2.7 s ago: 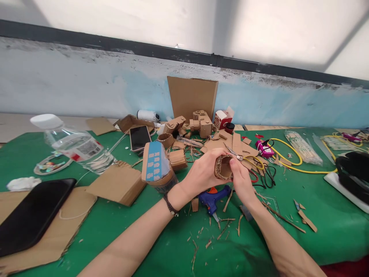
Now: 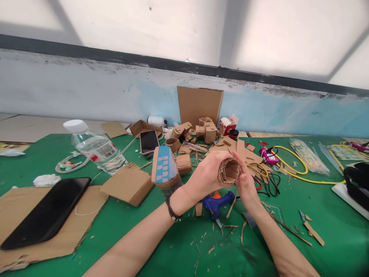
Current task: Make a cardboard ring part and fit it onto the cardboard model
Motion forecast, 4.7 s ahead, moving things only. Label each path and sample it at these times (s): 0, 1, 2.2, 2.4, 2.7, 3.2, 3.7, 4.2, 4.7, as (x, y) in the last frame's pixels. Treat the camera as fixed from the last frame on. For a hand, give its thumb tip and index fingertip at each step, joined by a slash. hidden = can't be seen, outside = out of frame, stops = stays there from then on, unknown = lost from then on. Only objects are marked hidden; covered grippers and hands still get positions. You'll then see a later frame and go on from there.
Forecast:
curled cardboard strip ring: (229, 172) (221, 167) (203, 170) (203, 170) (195, 171) (191, 173) (196, 177) (199, 176) (199, 178)
cardboard camera model with blue print: (165, 170) (165, 170) (172, 175) (172, 174) (173, 174) (174, 173) (176, 176) (180, 167) (180, 167)
left hand: (235, 178)/(234, 157) (214, 175)/(217, 146) (171, 176)/(165, 164) (170, 176)/(165, 164) (171, 177)/(166, 165) (170, 177)/(168, 165) (172, 184)/(173, 170) (192, 204)/(194, 182) (193, 193)/(193, 171)

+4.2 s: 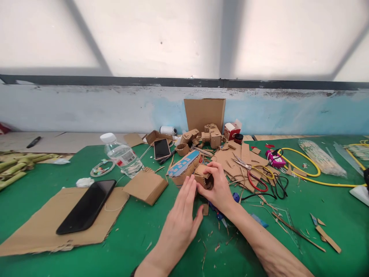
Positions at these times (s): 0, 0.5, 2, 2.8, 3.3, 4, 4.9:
curled cardboard strip ring: (204, 177) (204, 179) (193, 165) (194, 164) (194, 165) (192, 173) (190, 173)
left hand: (198, 202)/(198, 180) (200, 194)/(198, 172) (196, 179)/(190, 156) (197, 180)/(192, 155) (198, 181)/(193, 155) (198, 190)/(193, 157) (198, 183)/(188, 156)
right hand: (198, 183)/(203, 174) (197, 189)/(200, 166) (191, 177)/(197, 151) (192, 177)/(198, 153) (193, 178)/(198, 152) (196, 182)/(196, 156) (196, 181)/(196, 155)

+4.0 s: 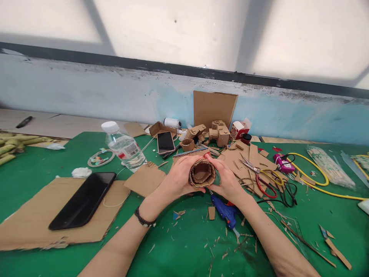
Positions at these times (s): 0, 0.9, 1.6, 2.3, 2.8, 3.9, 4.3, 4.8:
curled cardboard strip ring: (202, 174) (199, 174) (198, 167) (202, 169) (206, 169) (235, 153) (232, 154) (220, 156)
left hand: (207, 193)/(204, 157) (208, 185)/(199, 156) (205, 177)/(197, 153) (199, 182)/(191, 150) (200, 184)/(197, 155) (204, 170)/(208, 161) (205, 171)/(209, 158) (198, 175)/(192, 153)
right hand: (204, 183)/(208, 157) (204, 182)/(209, 156) (203, 183)/(203, 153) (193, 182)/(204, 154) (204, 181)/(214, 150) (237, 151)/(241, 144) (235, 152)/(238, 144) (220, 164)/(230, 143)

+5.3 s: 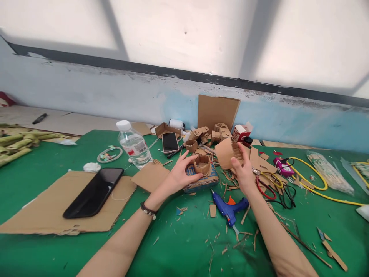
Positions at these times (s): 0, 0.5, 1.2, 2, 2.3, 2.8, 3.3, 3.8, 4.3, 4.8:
curled cardboard strip ring: (228, 153) (229, 156) (208, 163) (205, 166) (206, 167) (207, 169) (201, 178) (201, 179) (200, 180) (199, 182)
left hand: (202, 175)/(199, 158) (209, 174)/(208, 158) (206, 178)/(204, 159) (199, 162)/(201, 149) (202, 156)/(204, 148) (199, 151)/(204, 152) (190, 167)/(199, 160) (194, 170)/(203, 161) (192, 168)/(201, 158) (191, 164)/(200, 162)
right hand: (230, 158)/(237, 143) (231, 157)/(237, 145) (205, 173)/(216, 145) (199, 179)/(214, 149) (196, 180)/(209, 153) (197, 183)/(210, 159) (191, 200)/(205, 159) (190, 201)/(206, 159) (191, 198)/(203, 163) (189, 199)/(201, 166)

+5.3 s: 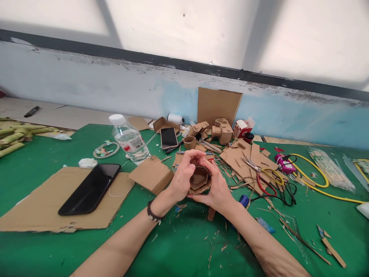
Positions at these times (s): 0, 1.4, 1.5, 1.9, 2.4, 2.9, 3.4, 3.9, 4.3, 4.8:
left hand: (194, 163)/(203, 155) (182, 147)/(185, 152) (181, 147)/(185, 151) (184, 149)/(184, 148) (183, 147)/(184, 149) (172, 147)/(185, 151) (195, 165)/(207, 152) (190, 162)/(191, 157) (189, 161)/(193, 160) (199, 164)/(202, 161)
right hand: (188, 195)/(203, 160) (190, 193)/(204, 158) (190, 193)/(205, 158) (191, 191)/(207, 157) (191, 190)/(208, 157) (192, 190)/(208, 160) (192, 191)/(206, 161) (190, 191)/(207, 159) (191, 189)/(212, 155) (192, 189)/(212, 155)

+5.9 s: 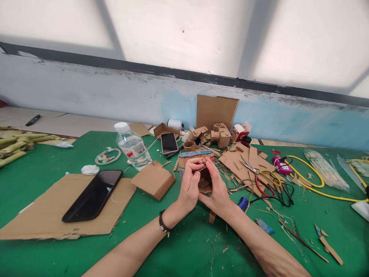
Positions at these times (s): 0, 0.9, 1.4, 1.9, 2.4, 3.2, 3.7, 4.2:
curled cardboard strip ring: (203, 178) (204, 177) (206, 177) (205, 177) (204, 177) (204, 169) (242, 149) (226, 145)
left hand: (199, 170)/(202, 170) (199, 171)/(206, 164) (201, 173)/(208, 166) (200, 168)/(205, 169) (200, 168)/(206, 157) (188, 155)/(194, 151) (190, 149)/(194, 143) (220, 136)/(224, 123)
right hand: (196, 189)/(208, 163) (195, 188)/(210, 158) (194, 189)/(209, 158) (196, 188)/(208, 158) (194, 186)/(205, 159) (197, 186)/(210, 156) (232, 157)/(255, 140) (214, 157)/(233, 129)

